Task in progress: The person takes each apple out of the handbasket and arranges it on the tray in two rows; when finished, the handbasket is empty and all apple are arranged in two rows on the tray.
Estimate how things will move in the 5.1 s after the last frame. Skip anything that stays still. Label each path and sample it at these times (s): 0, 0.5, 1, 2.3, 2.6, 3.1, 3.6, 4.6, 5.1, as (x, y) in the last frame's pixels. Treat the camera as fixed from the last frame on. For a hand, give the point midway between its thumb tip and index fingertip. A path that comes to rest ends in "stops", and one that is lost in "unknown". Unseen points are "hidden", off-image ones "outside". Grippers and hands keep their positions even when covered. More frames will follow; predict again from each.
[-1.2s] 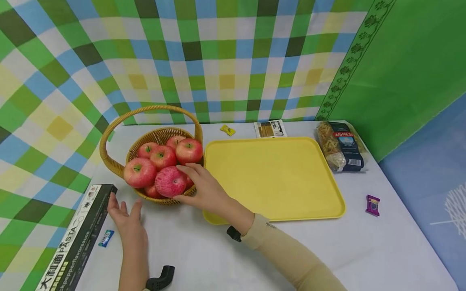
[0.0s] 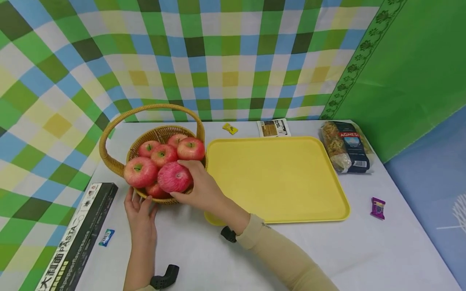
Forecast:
dark pink apple: (174, 178) (218, 140) (223, 147) (218, 150) stops
right hand: (177, 179) (222, 141) (227, 146) (224, 146) (220, 144) (204, 150) (196, 149) (193, 150) (197, 150)

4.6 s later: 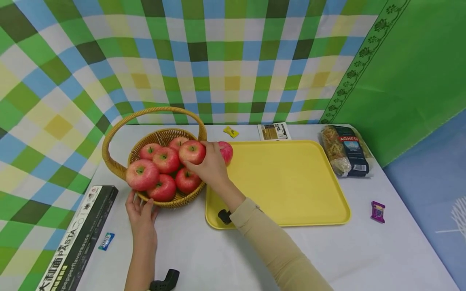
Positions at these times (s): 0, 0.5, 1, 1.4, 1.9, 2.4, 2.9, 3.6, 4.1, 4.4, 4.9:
red apple: (191, 154) (195, 154) (221, 147) (250, 147) (252, 153) stops
right hand: (195, 152) (199, 152) (227, 146) (255, 147) (257, 151) (256, 151) (256, 151) (241, 147) (207, 157) (182, 166) (150, 174)

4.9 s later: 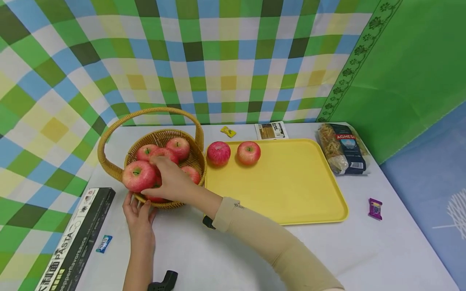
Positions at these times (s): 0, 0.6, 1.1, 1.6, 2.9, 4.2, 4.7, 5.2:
red apple: (138, 176) (137, 176) (140, 177) (156, 170) (281, 148) (277, 152) stops
right hand: (147, 176) (142, 174) (144, 177) (159, 170) (285, 148) (283, 150) (269, 147) (231, 155)

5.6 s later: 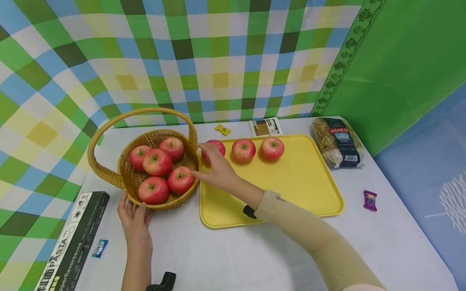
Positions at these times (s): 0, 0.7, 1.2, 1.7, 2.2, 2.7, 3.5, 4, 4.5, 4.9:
red apple: (157, 162) (157, 162) (155, 162) (157, 162) (160, 162) (169, 166) (256, 143) (307, 138) (305, 146) (302, 147)
right hand: (197, 159) (160, 158) (158, 161) (160, 160) (162, 160) (172, 165) (263, 145) (314, 137) (312, 144) (309, 145)

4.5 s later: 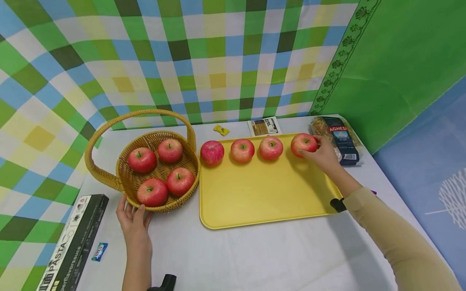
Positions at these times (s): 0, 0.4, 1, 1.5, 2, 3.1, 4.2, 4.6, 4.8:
red apple: (181, 181) (181, 181) (181, 181) (181, 181) (181, 181) (178, 182) (177, 174) (209, 167) (218, 175)
right hand: (311, 143) (308, 144) (306, 144) (298, 131) (238, 148) (176, 181) (178, 173) (209, 166) (218, 173)

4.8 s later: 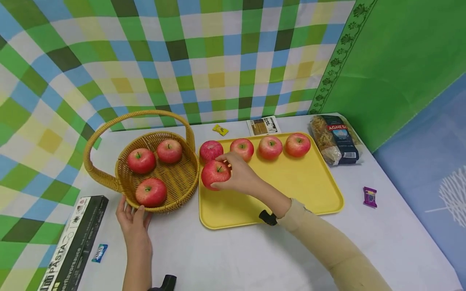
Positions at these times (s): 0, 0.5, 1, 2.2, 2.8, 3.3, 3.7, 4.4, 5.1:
red apple: (216, 175) (214, 185) stops
red apple: (151, 192) (151, 192) (151, 192) (151, 192) (151, 192) (147, 191) (147, 189) (147, 184) (202, 175)
right hand: (217, 173) (215, 186) (213, 186) (177, 185) (150, 186) (148, 191) (148, 188) (148, 183) (204, 176)

